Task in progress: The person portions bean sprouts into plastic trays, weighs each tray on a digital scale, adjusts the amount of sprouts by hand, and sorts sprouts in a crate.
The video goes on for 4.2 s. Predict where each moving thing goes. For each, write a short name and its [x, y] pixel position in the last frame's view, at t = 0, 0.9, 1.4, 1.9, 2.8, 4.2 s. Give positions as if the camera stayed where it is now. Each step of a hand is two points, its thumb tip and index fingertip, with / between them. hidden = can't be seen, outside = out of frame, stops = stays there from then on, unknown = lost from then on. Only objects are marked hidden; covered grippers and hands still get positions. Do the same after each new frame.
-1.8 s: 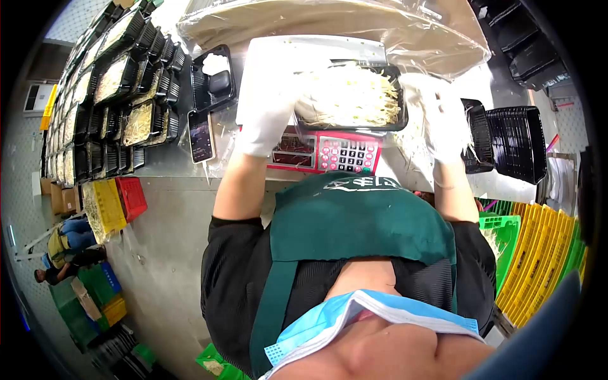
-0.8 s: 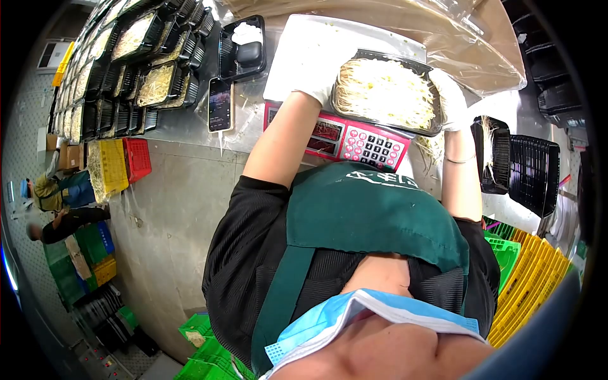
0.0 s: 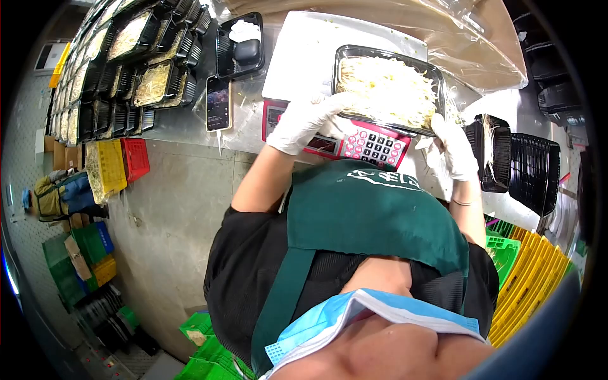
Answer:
black plastic tray: [388, 90] [385, 91] [383, 87] [377, 78] [164, 76] hidden
clear plastic lid: [388, 89] [385, 90] [383, 86] [377, 77] [162, 76] hidden
left hand: [345, 98]/[351, 103] [374, 160]/[379, 167] [381, 115]/[394, 114] [369, 98]/[375, 104] [150, 107]/[147, 84] [413, 187]/[418, 173]
right hand: [434, 120]/[425, 125] [395, 42]/[401, 13] [390, 33]/[393, 25] [458, 131]/[458, 119] [389, 136]/[398, 99] [443, 264]/[464, 252]

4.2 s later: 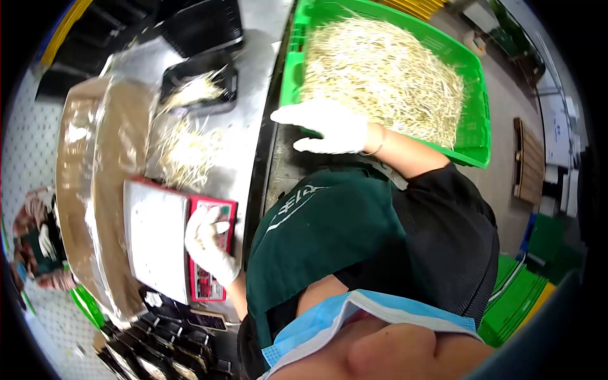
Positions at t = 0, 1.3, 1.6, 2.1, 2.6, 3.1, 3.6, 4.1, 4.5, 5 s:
left hand: [205, 221]/[200, 209] [371, 44]/[389, 21] [352, 86]/[360, 39] [363, 78]/[368, 52] [366, 80]/[369, 50] [385, 91]/[400, 84] [398, 90]/[397, 59] [397, 74]/[384, 53] [389, 59]/[389, 49] [369, 76]/[376, 45]
right hand: [299, 144]/[278, 117] [416, 54]/[406, 26] [399, 93]/[395, 53] [404, 89]/[389, 59] [420, 95]/[423, 63] [397, 66]/[397, 46] [392, 88]/[397, 59] [405, 90]/[403, 53] [425, 80]/[414, 48] [408, 74]/[400, 50]

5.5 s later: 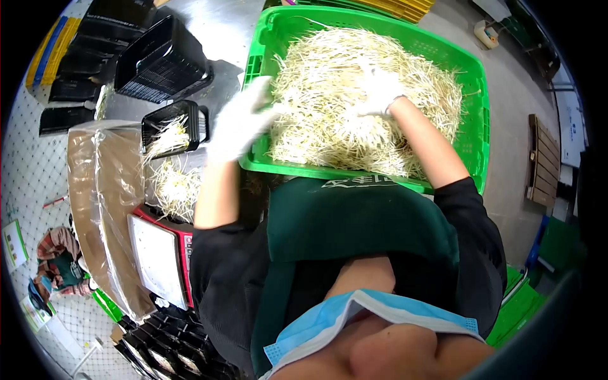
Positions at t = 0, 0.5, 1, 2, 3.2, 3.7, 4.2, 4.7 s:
black plastic tray: [170, 129] [175, 125] [135, 141] [348, 95] [148, 264] [146, 266] [147, 266] [151, 266]
handful of bean sprouts: [361, 106] [363, 107] [398, 89] [354, 76] [143, 265] [144, 259] [147, 266] [150, 262]
small tuft of bean sprouts: hidden hidden hidden hidden hidden [130, 246] [145, 172] hidden
left hand: [281, 111]/[264, 82] [152, 143]/[145, 144] [112, 173]/[116, 169] [333, 102]/[317, 76] [144, 275]/[134, 267] [147, 268]/[139, 262] [146, 308]/[138, 303] [149, 262]/[139, 255]
right hand: [356, 114]/[365, 62] [348, 111]/[355, 69] [385, 84]/[392, 36] [362, 76]/[329, 40] [148, 248]/[139, 246] [131, 226]/[130, 220] [153, 145]/[135, 139] [147, 251]/[133, 252]

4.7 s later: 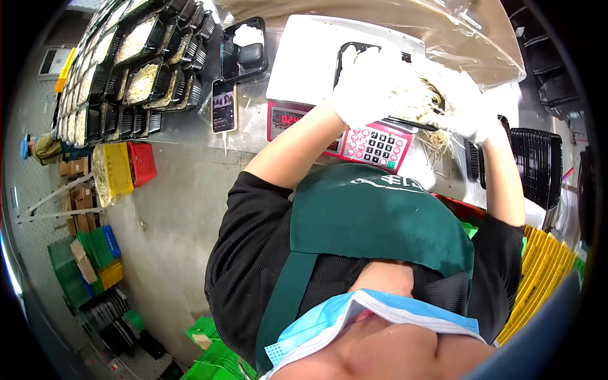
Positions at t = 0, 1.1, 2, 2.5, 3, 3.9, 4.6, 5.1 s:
clear plastic lid: hidden hidden hidden [398, 67] [390, 83] [388, 82] stops
handful of bean sprouts: [399, 90] [391, 88] [402, 83] [387, 86] stops
left hand: [410, 100]/[412, 76] [400, 106]/[402, 75] [393, 114]/[399, 62] [344, 18]/outside [357, 38]/[353, 27] [361, 46]/[362, 30] [354, 53]/[340, 37] [346, 95]/[347, 84]
right hand: [425, 103]/[418, 67] [403, 93]/[402, 66] outside [476, 100]/[478, 57] [445, 58]/[445, 50] [483, 80]/[466, 69] [430, 64]/[424, 62] [431, 114]/[420, 120]

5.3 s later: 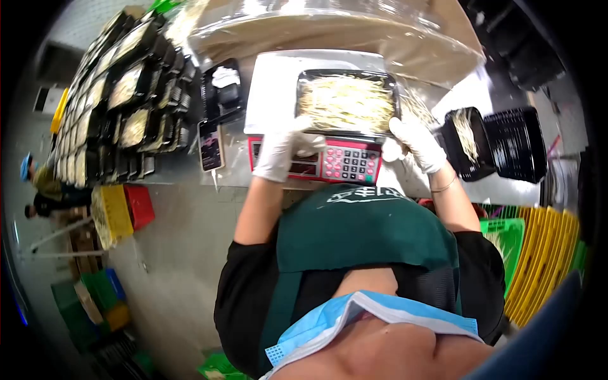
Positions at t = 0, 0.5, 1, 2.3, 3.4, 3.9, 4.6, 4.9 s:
black plastic tray: [347, 103] [344, 107] [169, 122] hidden hidden hidden hidden hidden
clear plastic lid: [347, 101] [340, 106] [174, 117] hidden hidden hidden hidden hidden
handful of bean sprouts: [347, 103] [337, 110] [170, 122] hidden hidden hidden hidden hidden
left hand: [301, 121]/[311, 132] [360, 153]/[364, 153] [164, 139]/[163, 130] [475, 280]/[498, 274] [464, 271]/[485, 271] [467, 278]/[488, 282] [470, 272]/[480, 272] [474, 273]/[488, 259]
right hand: [395, 126]/[390, 135] [318, 74]/[321, 51] [400, 97]/[399, 74] [485, 291]/[504, 288] [462, 290]/[468, 287] [461, 310]/[477, 306] [487, 303]/[486, 287] [460, 285]/[480, 277]

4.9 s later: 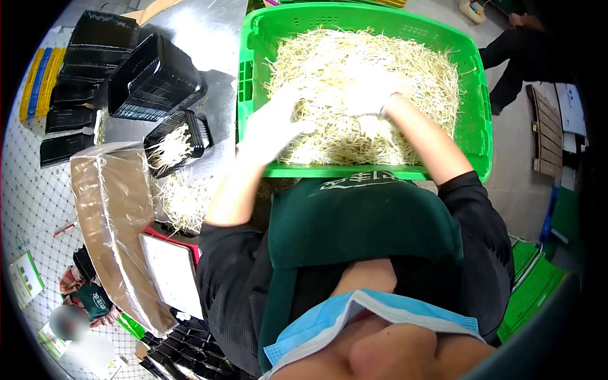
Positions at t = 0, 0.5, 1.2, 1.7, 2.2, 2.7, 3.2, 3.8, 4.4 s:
black plastic tray: [174, 144] [176, 140] [159, 141] [315, 124] [300, 112] [300, 80] [172, 227] [181, 229] [185, 230]
handful of bean sprouts: [359, 103] [368, 98] [356, 93] [404, 80] [396, 83] [313, 61] [167, 226] [171, 232] [177, 227]
small tuft of bean sprouts: [171, 148] [175, 144] [157, 147] [302, 121] [296, 121] hidden hidden hidden hidden
left hand: [301, 119]/[284, 90] [156, 156]/[151, 154] [135, 169]/[125, 154] [274, 114]/[265, 99] [272, 120]/[267, 91] [285, 94]/[262, 79] [164, 296]/[158, 288] [160, 285]/[142, 287] [160, 287]/[153, 276]
right hand: [345, 107]/[335, 70] [353, 113]/[354, 61] [350, 113]/[354, 68] [393, 91]/[388, 44] [396, 100]/[391, 53] [293, 94]/[265, 65] [175, 291]/[153, 284] [168, 273]/[149, 275] [148, 246]/[147, 240]

